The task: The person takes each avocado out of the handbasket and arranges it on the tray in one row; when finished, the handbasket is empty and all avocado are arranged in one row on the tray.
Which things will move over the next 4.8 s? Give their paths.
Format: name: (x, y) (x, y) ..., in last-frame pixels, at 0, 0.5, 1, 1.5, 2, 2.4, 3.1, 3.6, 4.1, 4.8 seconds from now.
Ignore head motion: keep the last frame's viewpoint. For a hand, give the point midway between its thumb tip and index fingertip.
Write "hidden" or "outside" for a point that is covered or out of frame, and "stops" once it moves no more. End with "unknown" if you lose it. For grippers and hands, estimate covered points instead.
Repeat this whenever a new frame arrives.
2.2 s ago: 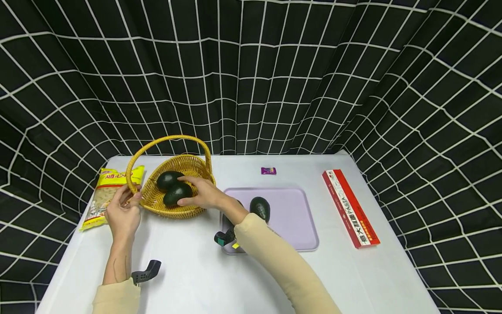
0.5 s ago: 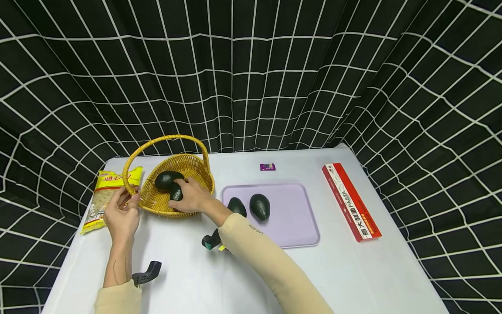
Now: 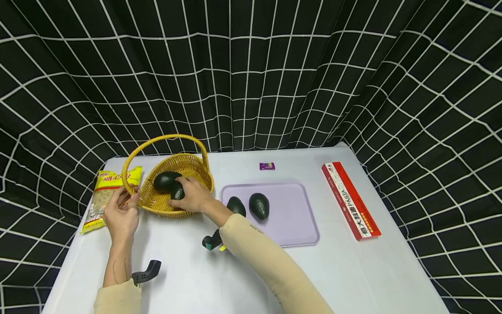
dark green avocado: (179, 192) (180, 192) (187, 190) (198, 187) (214, 186) (236, 181) (260, 185) (279, 189) (282, 198) (281, 205)
right hand: (176, 191) (178, 190) (184, 190) (196, 186) (214, 185) (236, 179) (262, 182) (281, 188) (284, 198) (282, 205)

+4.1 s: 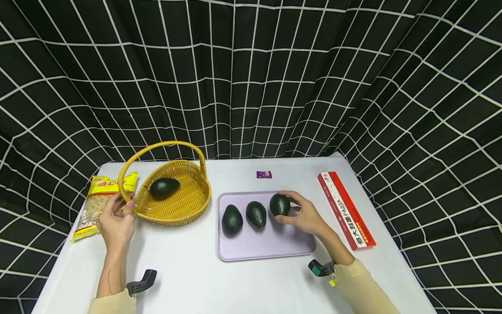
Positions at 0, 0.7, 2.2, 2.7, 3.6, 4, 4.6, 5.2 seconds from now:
right hand: (282, 206) (280, 213) (281, 210) (279, 210) (269, 187) (248, 186) (186, 185) (176, 179)

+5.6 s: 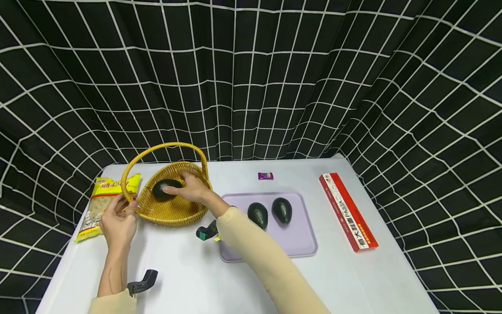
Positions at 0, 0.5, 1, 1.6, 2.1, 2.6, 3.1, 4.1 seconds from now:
dark green avocado: (166, 189) (166, 188) (167, 188) (168, 188) (175, 191) (175, 193) (175, 193) (193, 184)
right hand: (176, 180) (172, 182) (170, 184) (170, 184) (176, 190) (175, 191) (179, 196) (195, 184)

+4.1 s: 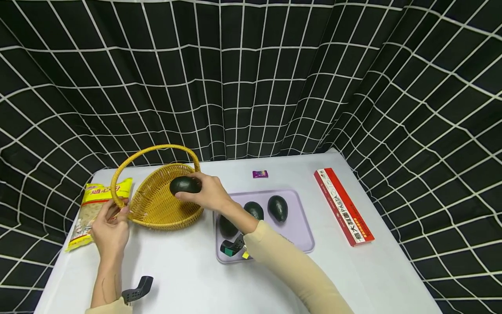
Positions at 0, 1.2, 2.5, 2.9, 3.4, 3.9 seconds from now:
dark green avocado: (185, 186) (275, 183) (301, 203) stops
right hand: (187, 185) (280, 180) (307, 200) (305, 201) stops

